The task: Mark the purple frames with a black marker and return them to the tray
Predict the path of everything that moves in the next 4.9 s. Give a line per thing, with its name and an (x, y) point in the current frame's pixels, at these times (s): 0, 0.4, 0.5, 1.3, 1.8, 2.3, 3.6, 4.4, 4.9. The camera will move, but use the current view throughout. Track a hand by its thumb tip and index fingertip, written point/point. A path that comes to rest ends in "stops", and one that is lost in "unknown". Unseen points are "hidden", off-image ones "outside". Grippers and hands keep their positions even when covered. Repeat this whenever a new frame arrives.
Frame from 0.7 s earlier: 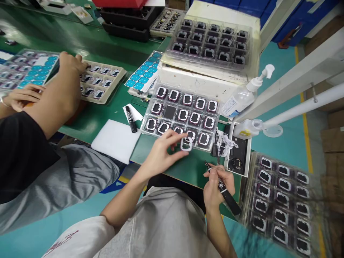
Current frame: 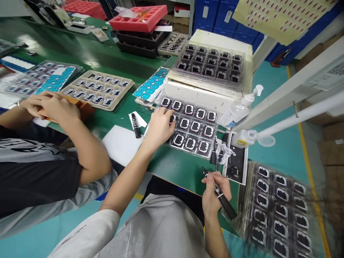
black marker: (221, 196) (221, 194) (221, 195) (220, 195) (220, 195) (216, 195) stops
purple frame with white insert: (184, 123) (185, 123) (185, 124) (198, 162) (197, 167) (197, 168) stops
left hand: (174, 121)/(177, 113) (185, 128)/(185, 121) (185, 128)/(185, 122) (198, 170)/(201, 158) (200, 172)/(205, 156) (199, 174)/(201, 165) stops
right hand: (208, 176)/(209, 180) (208, 176)/(210, 180) (208, 175)/(209, 179) (206, 175)/(209, 178) (205, 176)/(209, 178) (203, 174)/(205, 176) stops

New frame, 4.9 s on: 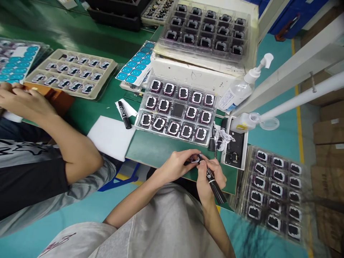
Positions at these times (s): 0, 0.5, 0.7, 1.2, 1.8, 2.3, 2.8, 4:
black marker: (213, 183) (215, 185) (216, 187) (217, 187) (218, 189) (220, 189) (219, 187) (216, 185)
purple frame with white insert: (195, 158) (195, 156) (196, 156) (195, 157) (195, 157) (177, 107) hidden (178, 109)
purple frame with white insert: (191, 113) (191, 113) (191, 113) (191, 113) (191, 113) (191, 113) (191, 113) (195, 159)
left hand: (198, 163)/(201, 153) (199, 164)/(200, 152) (201, 166)/(200, 151) (199, 165)/(200, 153) (202, 166)/(199, 152) (179, 114)/(179, 100) (193, 118)/(191, 116) (199, 165)/(199, 153)
right hand: (199, 163)/(202, 165) (200, 163)/(203, 165) (202, 166)/(205, 167) (203, 167)/(206, 167) (203, 169)/(207, 169) (206, 169)/(209, 169) (206, 168)/(209, 171) (201, 165)/(204, 166)

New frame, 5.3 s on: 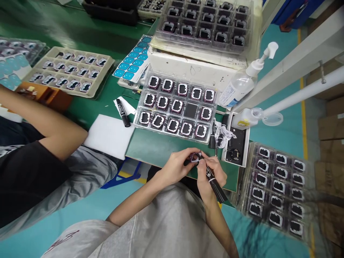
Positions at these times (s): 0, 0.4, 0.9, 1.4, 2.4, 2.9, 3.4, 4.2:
black marker: (213, 181) (212, 182) (213, 182) (215, 183) (226, 188) (223, 184) stops
purple frame with white insert: (195, 158) (194, 158) (194, 157) (195, 157) (196, 154) (194, 109) (194, 110) hidden
left hand: (195, 161)/(199, 152) (197, 162)/(200, 153) (197, 162)/(200, 153) (198, 164)/(199, 152) (202, 165)/(201, 146) (197, 116)/(198, 104) (193, 113)/(197, 101) (207, 117)/(208, 110)
right hand: (199, 162)/(199, 163) (199, 162)/(200, 163) (199, 162)/(199, 163) (199, 162)/(201, 164) (214, 166)/(216, 170) (211, 164)/(214, 168) stops

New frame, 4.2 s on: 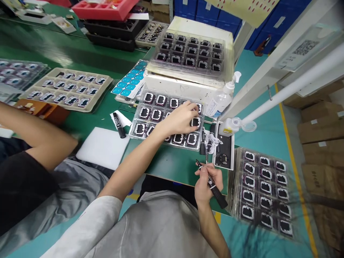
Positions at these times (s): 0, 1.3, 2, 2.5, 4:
black marker: (213, 186) (206, 185) stops
purple frame with white insert: (195, 123) (188, 164) stops
left hand: (196, 126)/(197, 120) (190, 168)/(194, 158) stops
right hand: (202, 168)/(204, 172) (192, 168)/(194, 167) (191, 167)/(192, 168) (191, 168)/(192, 168) (192, 165)/(193, 169)

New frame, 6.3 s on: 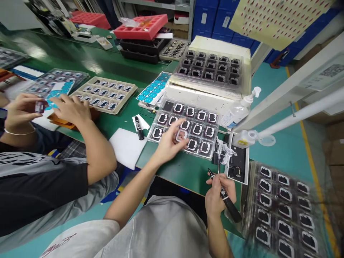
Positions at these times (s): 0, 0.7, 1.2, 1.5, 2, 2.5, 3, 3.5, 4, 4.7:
black marker: (226, 198) (218, 194) (217, 194) (217, 194) (217, 196) (217, 197) (217, 193) (216, 195) (215, 194) (222, 202)
purple frame with white insert: (182, 135) (198, 168) stops
left hand: (190, 140)/(187, 125) (201, 175)/(203, 165) (200, 175)/(203, 168) (200, 175)/(204, 168) (200, 176)/(204, 168) (201, 176)/(203, 165) (200, 175)/(203, 166) (200, 176)/(203, 167) (200, 176)/(204, 168) (204, 181)/(202, 165)
right hand: (214, 177)/(214, 181) (204, 176)/(206, 176) (203, 174)/(205, 176) (204, 175)/(205, 176) (203, 175)/(204, 175) (204, 176)/(204, 177) (203, 173)/(205, 175) (202, 174)/(203, 175) (203, 173)/(203, 175) (206, 179)/(209, 179)

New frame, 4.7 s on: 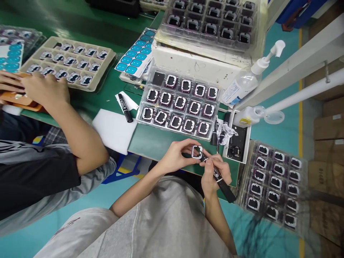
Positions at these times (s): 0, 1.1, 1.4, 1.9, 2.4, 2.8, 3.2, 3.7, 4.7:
black marker: (221, 183) (225, 183) (226, 183) (224, 179) (225, 181) (226, 185) (225, 187) (227, 187) (223, 173)
purple frame with white insert: (197, 152) (194, 153) (195, 152) (160, 76) stops
stained white cloth: (225, 131) (225, 131) (225, 131) (225, 131) (225, 131) (228, 136) (216, 141) (212, 156) (204, 153)
left hand: (202, 162)/(201, 147) (200, 163)/(199, 146) (200, 161)/(199, 145) (165, 84)/(161, 68) (200, 111)/(202, 105) (227, 134)/(228, 134) (219, 140)/(212, 134) (216, 160)/(208, 154) (208, 151)/(204, 149)

